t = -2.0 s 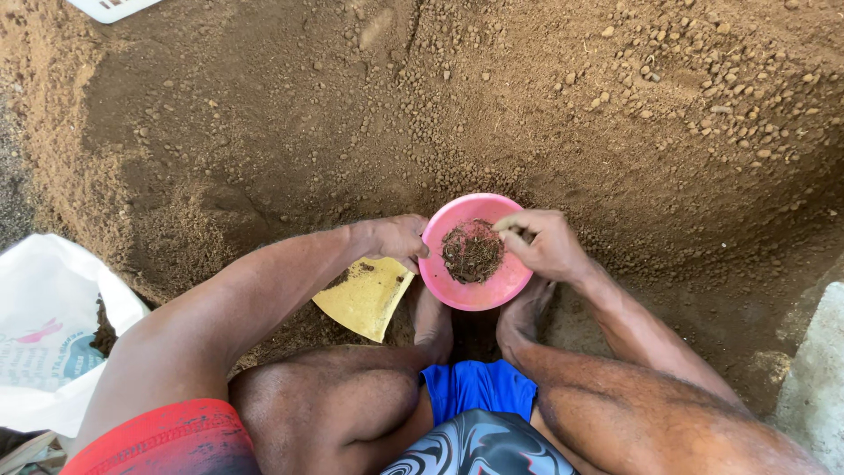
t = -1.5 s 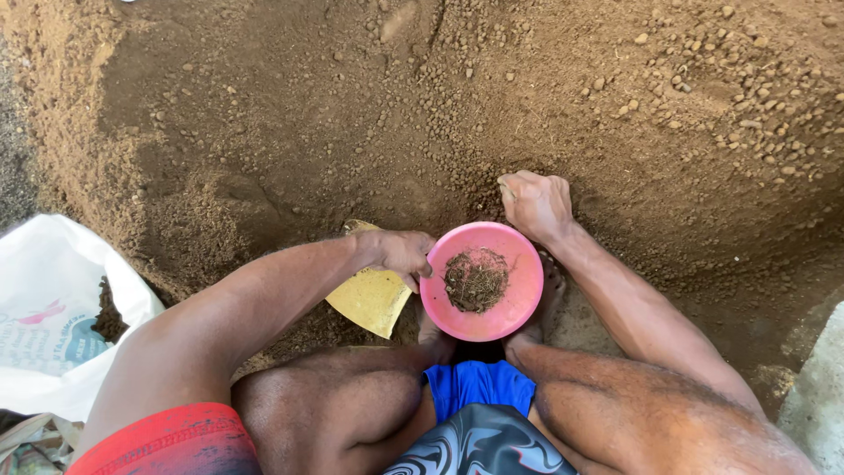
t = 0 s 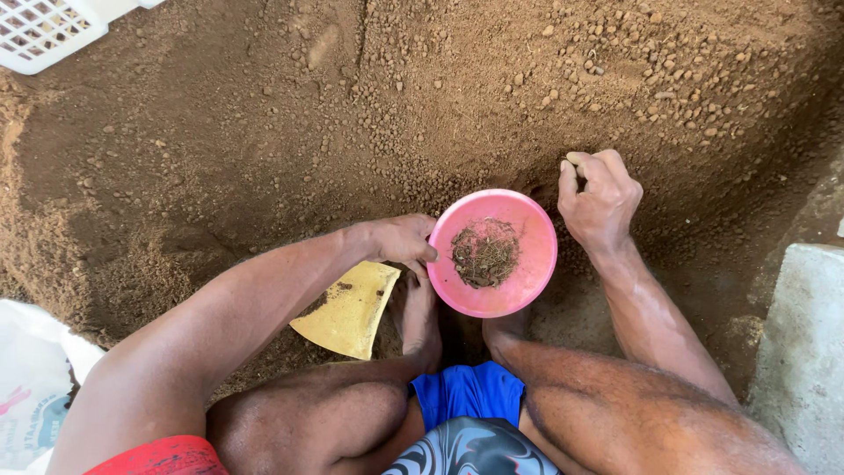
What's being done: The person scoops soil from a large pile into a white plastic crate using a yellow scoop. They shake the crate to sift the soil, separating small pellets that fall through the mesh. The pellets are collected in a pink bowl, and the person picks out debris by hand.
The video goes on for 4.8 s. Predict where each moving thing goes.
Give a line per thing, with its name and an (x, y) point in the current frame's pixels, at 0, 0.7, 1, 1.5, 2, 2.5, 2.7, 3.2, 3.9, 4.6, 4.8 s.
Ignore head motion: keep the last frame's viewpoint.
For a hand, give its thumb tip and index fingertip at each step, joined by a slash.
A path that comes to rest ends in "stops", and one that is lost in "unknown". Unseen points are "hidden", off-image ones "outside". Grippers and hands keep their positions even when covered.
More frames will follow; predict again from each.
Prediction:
pink plastic bowl: (492, 253) (495, 237) (494, 238) (499, 235) (501, 232) (499, 226) (502, 227) (502, 228) (497, 229) (529, 234) (529, 235)
left hand: (438, 260)/(459, 249) (442, 247)/(462, 230) (439, 249)/(460, 234) (444, 245)/(463, 230) (445, 244)/(468, 225) (447, 238)/(468, 218) (447, 239)/(468, 222) (446, 241)/(466, 227) (443, 243)/(463, 228) (470, 242)/(490, 233) (471, 243)/(491, 234)
right hand: (568, 161)/(571, 158) (546, 182)/(544, 173) (554, 159)/(560, 155) (538, 187)/(532, 185) (555, 130)/(565, 139) (534, 189)/(532, 184) (546, 144)/(547, 140) (544, 148)/(543, 154) (535, 138)/(537, 142) (623, 150)/(623, 146) (632, 133)/(635, 133)

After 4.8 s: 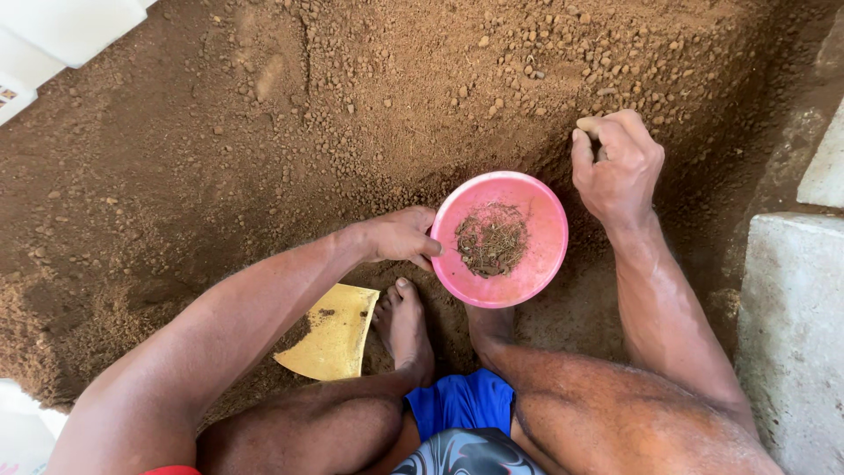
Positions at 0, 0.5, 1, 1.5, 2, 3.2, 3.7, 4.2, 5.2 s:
pink plastic bowl: (498, 239) (500, 241) (497, 242) (497, 241) (496, 242) (437, 238) (438, 234) (425, 234) (431, 254)
left hand: (442, 255)/(462, 242) (445, 256)/(463, 240) (443, 256)/(462, 241) (443, 255)/(461, 239) (444, 255)/(460, 240) (390, 260)/(408, 243) (391, 255)/(405, 239) (379, 258)/(396, 239) (385, 276)/(402, 258)
right hand: (580, 129)/(583, 129) (546, 198)/(540, 204) (544, 169)/(543, 168) (544, 163)/(544, 165) (546, 166)/(545, 166) (443, 149)/(452, 149) (450, 215)/(446, 215) (422, 138)/(417, 140) (459, 168)/(459, 162)

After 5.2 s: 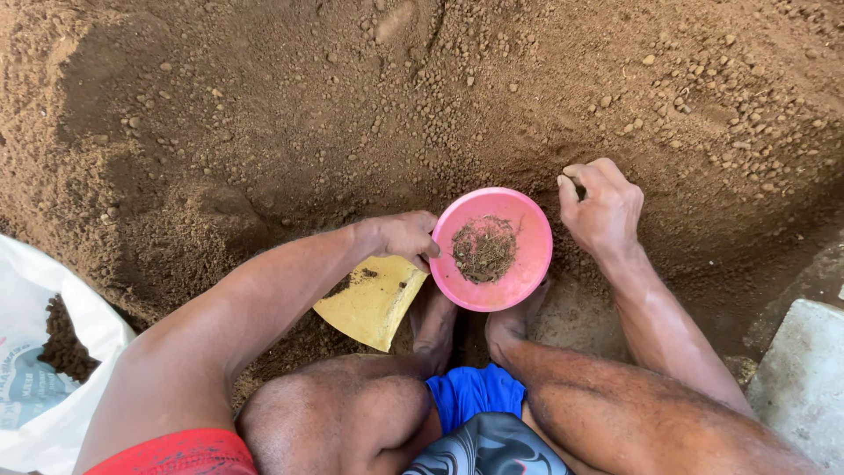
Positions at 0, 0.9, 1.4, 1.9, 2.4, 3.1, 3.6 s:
pink plastic bowl: (491, 249) (485, 243) (487, 240) (488, 241) (484, 236) (478, 231) (474, 226)
left hand: (441, 256)/(458, 245) (437, 253)/(452, 240) (437, 250)/(448, 236) (438, 252)/(451, 239) (434, 250)/(447, 237) (429, 249)/(442, 238) (427, 245)/(439, 232)
right hand: (560, 176)/(563, 170) (565, 177)/(568, 178) (563, 168)/(566, 172) (562, 166)/(565, 172) (503, 191)/(500, 188) (484, 110)/(469, 114) (481, 115)/(481, 117)

